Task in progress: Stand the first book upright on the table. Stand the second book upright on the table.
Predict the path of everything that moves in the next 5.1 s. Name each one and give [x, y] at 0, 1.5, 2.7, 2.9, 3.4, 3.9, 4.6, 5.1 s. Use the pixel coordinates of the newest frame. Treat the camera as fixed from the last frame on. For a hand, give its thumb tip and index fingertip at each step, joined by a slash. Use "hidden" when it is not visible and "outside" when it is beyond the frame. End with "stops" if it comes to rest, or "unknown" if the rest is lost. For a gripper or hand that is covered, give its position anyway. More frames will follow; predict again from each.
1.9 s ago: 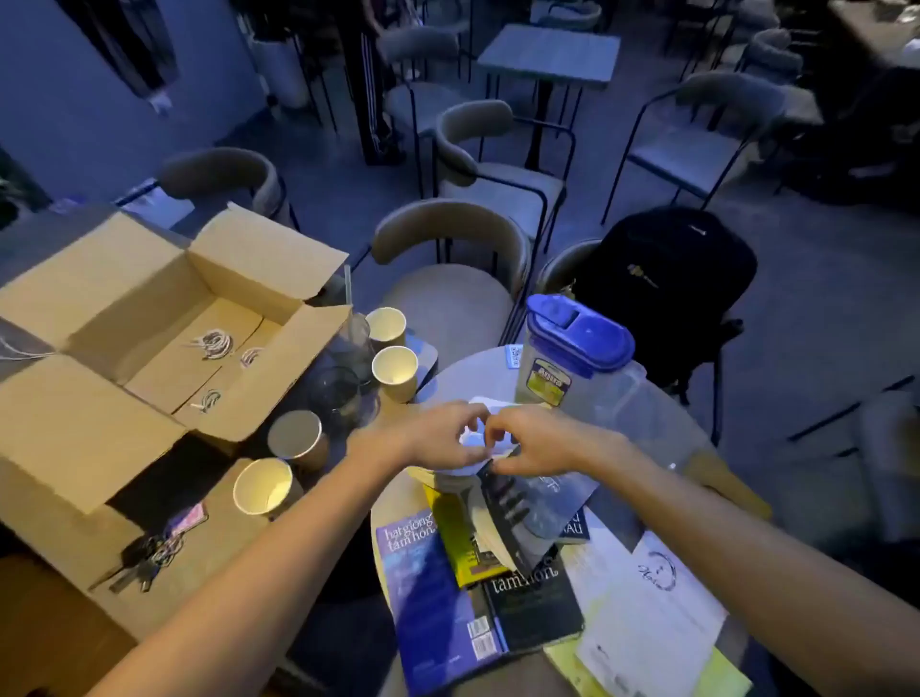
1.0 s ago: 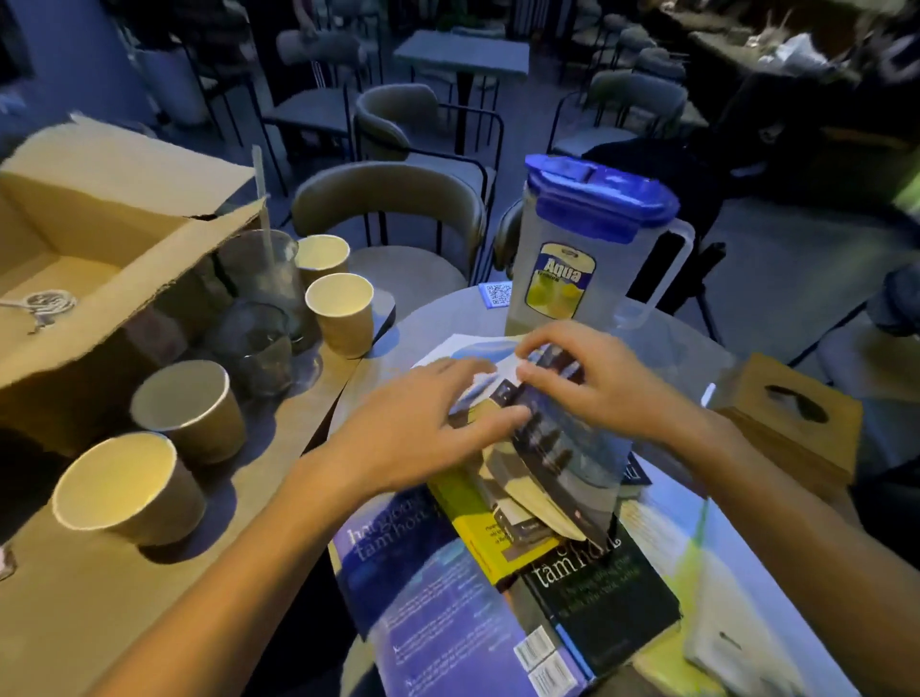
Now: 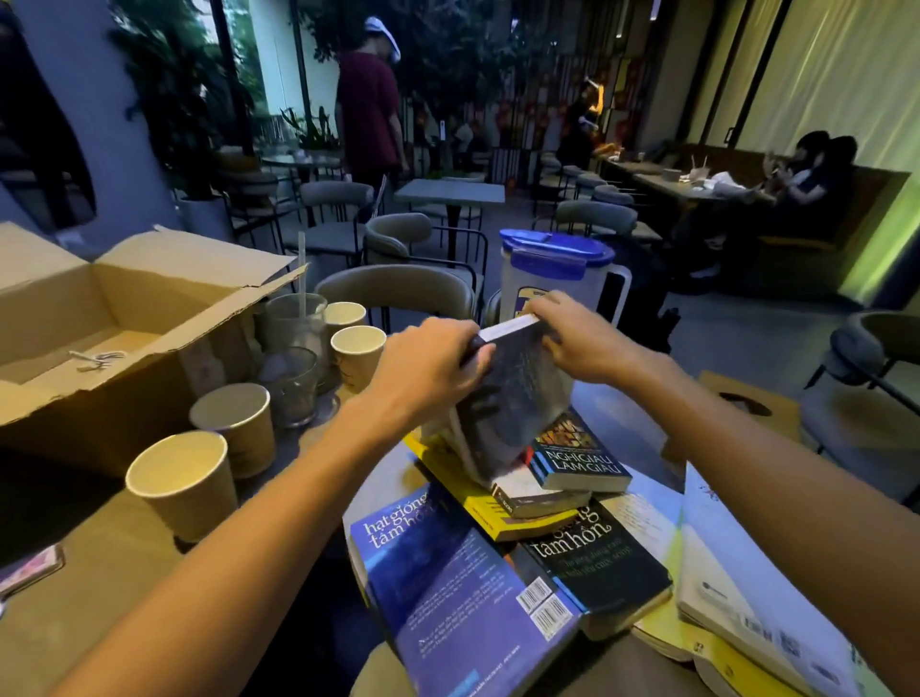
gray book with white spine: [506, 395] [663, 327] [660, 328] [667, 340] stops
dark Think & Grow Rich book: [572, 448] [572, 448] [572, 448] [572, 448] [562, 447] [561, 446] [569, 400] [677, 391]
left hand: [495, 343]/[473, 354] [638, 344]/[625, 345] [636, 365]/[613, 349] [614, 361]/[597, 354] [523, 408]/[512, 412] [533, 399]/[522, 411] [547, 346]/[550, 338] [679, 390]/[685, 336]
right hand: [538, 343]/[524, 329] [673, 288]/[651, 275] [661, 310]/[638, 257] [666, 293]/[639, 247] [550, 432]/[561, 432] [545, 420]/[568, 419] [600, 376]/[609, 338] [719, 346]/[699, 322]

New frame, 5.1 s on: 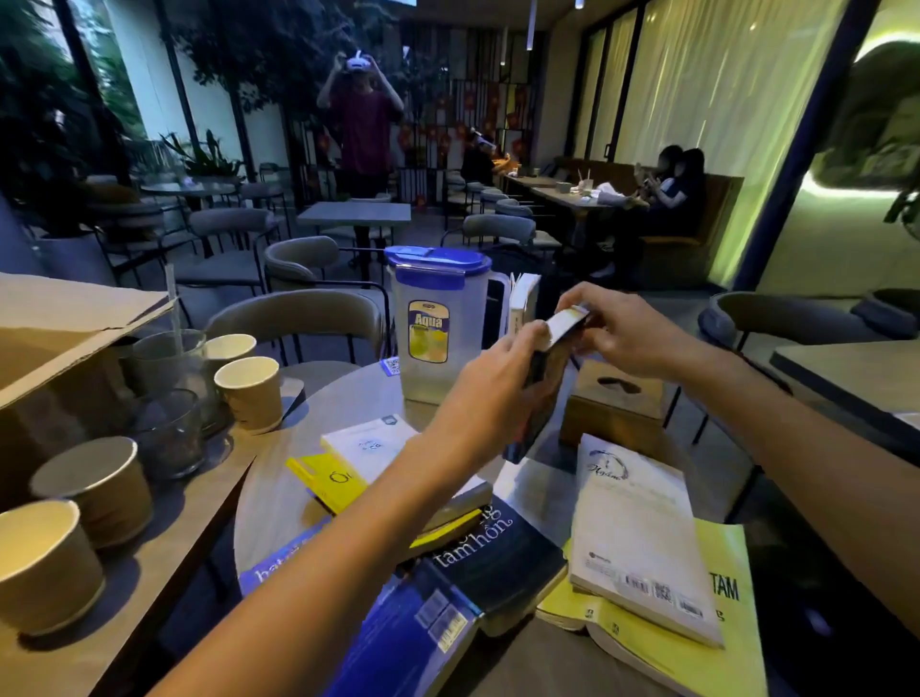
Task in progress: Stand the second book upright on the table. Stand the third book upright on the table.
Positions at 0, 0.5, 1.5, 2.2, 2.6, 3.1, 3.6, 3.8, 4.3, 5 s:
gray book with white spine: [520, 305] [520, 305] [516, 335] [511, 342] stops
dark Think & Grow Rich book: [546, 381] [544, 373] [527, 382] [525, 382] [525, 383] [516, 372] stops
white book with pastel illustration: [395, 460] [395, 460] [395, 460] [395, 460] [395, 460] [395, 460] [410, 475] [412, 460] [481, 365] [550, 371]
left hand: [548, 380]/[547, 330] [548, 381]/[541, 347] [520, 376]/[499, 297] [516, 368]/[491, 321] [513, 367]/[485, 334] [379, 424]/[355, 414] [369, 430]/[353, 411] [363, 413]/[340, 376] [447, 313]/[442, 298] [554, 352]/[540, 334]
right hand: [581, 337]/[562, 317] [556, 345]/[538, 321] [523, 368]/[526, 333] [523, 366]/[526, 327] [522, 362]/[533, 324] [421, 427]/[433, 414] [401, 442]/[435, 446] [415, 421]/[432, 439] [522, 321]/[522, 311] [585, 342]/[569, 329]

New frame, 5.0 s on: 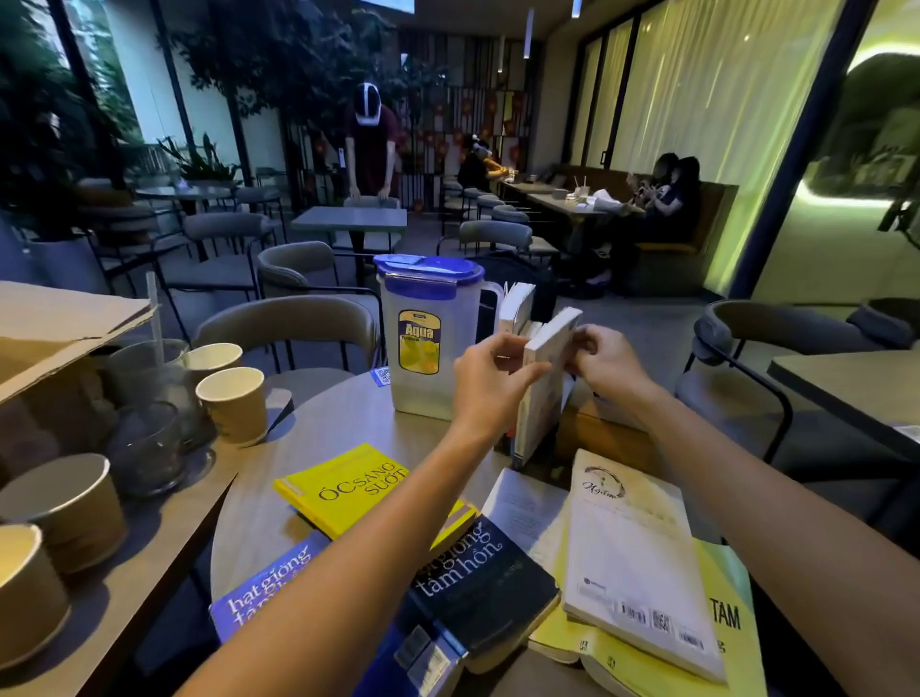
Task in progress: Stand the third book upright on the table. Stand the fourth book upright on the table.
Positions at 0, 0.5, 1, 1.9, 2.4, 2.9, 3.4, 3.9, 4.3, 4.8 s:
white book with pastel illustration: [543, 385] [542, 383] [537, 379] [533, 381] [519, 387] stops
yellow Óc Sáng Suốt book: [362, 496] [362, 496] [362, 496] [362, 496] [362, 496] [372, 508] [434, 431] [552, 391] [556, 401] [552, 410]
left hand: [548, 365]/[533, 347] [543, 401]/[528, 392] [545, 394]/[508, 382] [518, 383]/[487, 372] [372, 425]/[357, 431] [334, 449]/[321, 442] [434, 328]/[426, 304] [557, 346]/[554, 319] [565, 361]/[557, 342] [547, 406]/[534, 373]
right hand: [581, 354]/[564, 340] [550, 321]/[568, 304] [514, 339]/[533, 303] [519, 367]/[539, 293] [408, 429]/[407, 402] [374, 464]/[391, 430] [489, 356]/[491, 316] [567, 348]/[558, 321] [568, 330]/[565, 325] [542, 338]/[548, 328]

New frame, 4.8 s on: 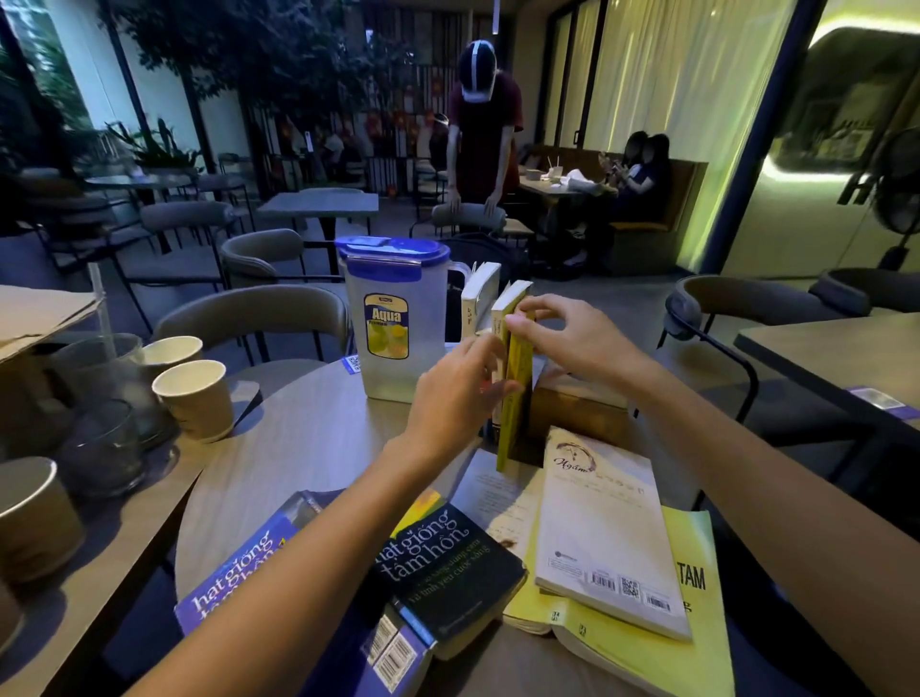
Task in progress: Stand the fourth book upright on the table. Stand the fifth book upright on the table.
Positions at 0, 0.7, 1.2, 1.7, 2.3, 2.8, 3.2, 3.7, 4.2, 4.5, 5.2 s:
yellow Óc Sáng Suốt book: [515, 385] [513, 371] [510, 368] [509, 406] stops
blue and black Hạt Giống Tâm Hồn book: [388, 589] [388, 589] [388, 589] [388, 589] [377, 602] [369, 489] [377, 416] [393, 426] [384, 428] [410, 431] [525, 348]
left hand: [518, 384]/[503, 352] [503, 368]/[495, 300] [501, 362]/[492, 300] [420, 363]/[405, 357] [330, 483]/[323, 488] [301, 366]/[311, 361] [341, 358]/[333, 313] [377, 393]/[339, 319] [373, 415]/[361, 350] [394, 409]/[384, 338] [530, 324]/[531, 257]
right hand: [509, 316]/[517, 306] [499, 350]/[510, 296] [502, 344]/[512, 291] [472, 361]/[469, 333] [300, 568]/[365, 548] [318, 437]/[358, 439] [352, 385]/[372, 398] [368, 401]/[383, 409] [398, 351]/[373, 320] [431, 348]/[398, 331] [572, 253]/[553, 242]

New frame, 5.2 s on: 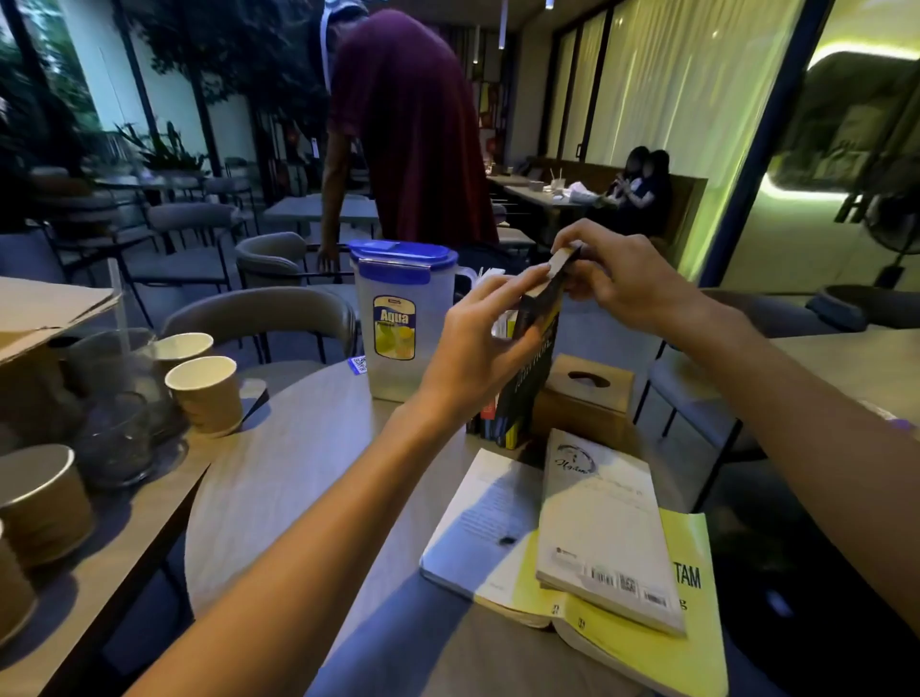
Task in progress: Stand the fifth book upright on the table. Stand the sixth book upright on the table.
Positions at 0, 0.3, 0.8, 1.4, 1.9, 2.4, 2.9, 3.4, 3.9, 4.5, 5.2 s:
blue and black Hạt Giống Tâm Hồn book: [529, 352] [536, 342] [540, 341] [536, 369] [533, 373] [533, 373] [540, 313] stops
white Ngẫm book with clock drawing: [604, 525] [604, 525] [604, 525] [604, 525] [604, 525] [604, 525] [608, 537] [586, 524] [496, 449] [501, 486] [571, 526]
left hand: [535, 328]/[538, 264] [543, 320]/[544, 260] [553, 304]/[554, 252] [543, 366]/[534, 303] [532, 371]/[531, 295] [533, 347]/[538, 296] [550, 460]/[537, 462] [568, 476]/[550, 469] [466, 410]/[467, 411] [502, 386]/[506, 364] [542, 374]/[560, 328]
right hand: [576, 262]/[558, 251] [577, 260]/[559, 246] [580, 250]/[562, 237] [562, 300]/[545, 293] [550, 318]/[536, 280] [552, 317]/[547, 265] [556, 439]/[551, 431] [557, 456]/[555, 435] [542, 364]/[537, 364] [511, 346]/[497, 365] [558, 382]/[543, 382]

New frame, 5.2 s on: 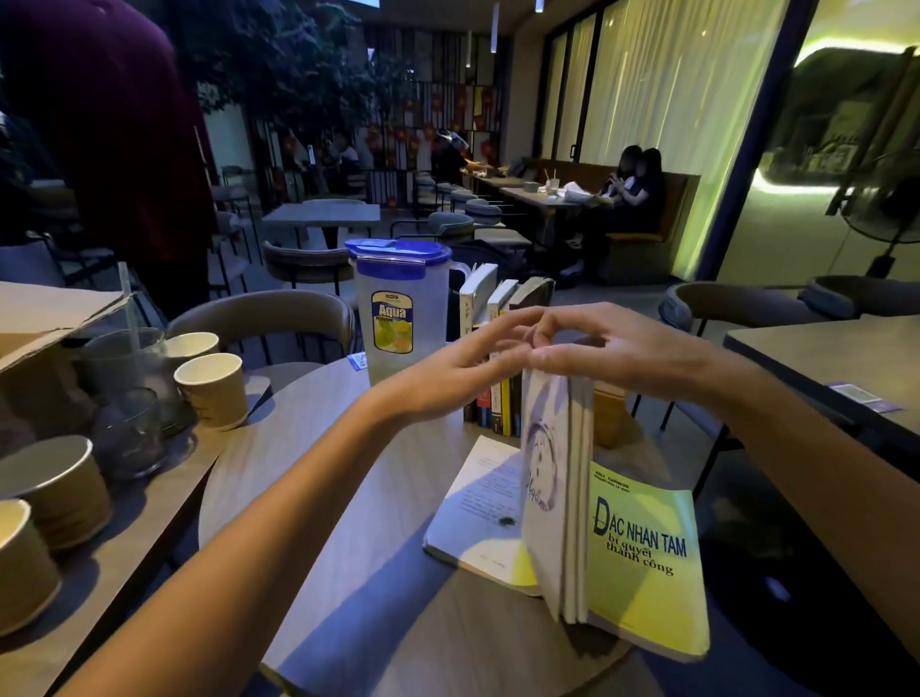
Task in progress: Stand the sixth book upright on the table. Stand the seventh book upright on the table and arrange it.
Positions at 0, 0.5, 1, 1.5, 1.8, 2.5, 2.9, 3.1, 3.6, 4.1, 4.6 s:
white Ngẫm book with clock drawing: [555, 481] [529, 419] [533, 340] [549, 309] [548, 327] [541, 348] stops
left hand: [529, 352]/[546, 311] [510, 328]/[516, 324] [520, 262]/[517, 260] [554, 244]/[543, 252] [560, 259]/[546, 263] [542, 294]/[527, 291] [536, 330]/[533, 286] [515, 336]/[519, 286] [517, 340]/[527, 286] [535, 323]/[529, 304] [580, 479]/[552, 484]
right hand: [542, 356]/[531, 360] [556, 336]/[536, 312] [577, 253]/[549, 239] [596, 235]/[570, 226] [591, 257]/[568, 248] [574, 291]/[549, 282] [557, 299]/[539, 284] [559, 312]/[555, 272] [543, 327]/[540, 300] [569, 319]/[559, 307] [578, 454]/[570, 453]

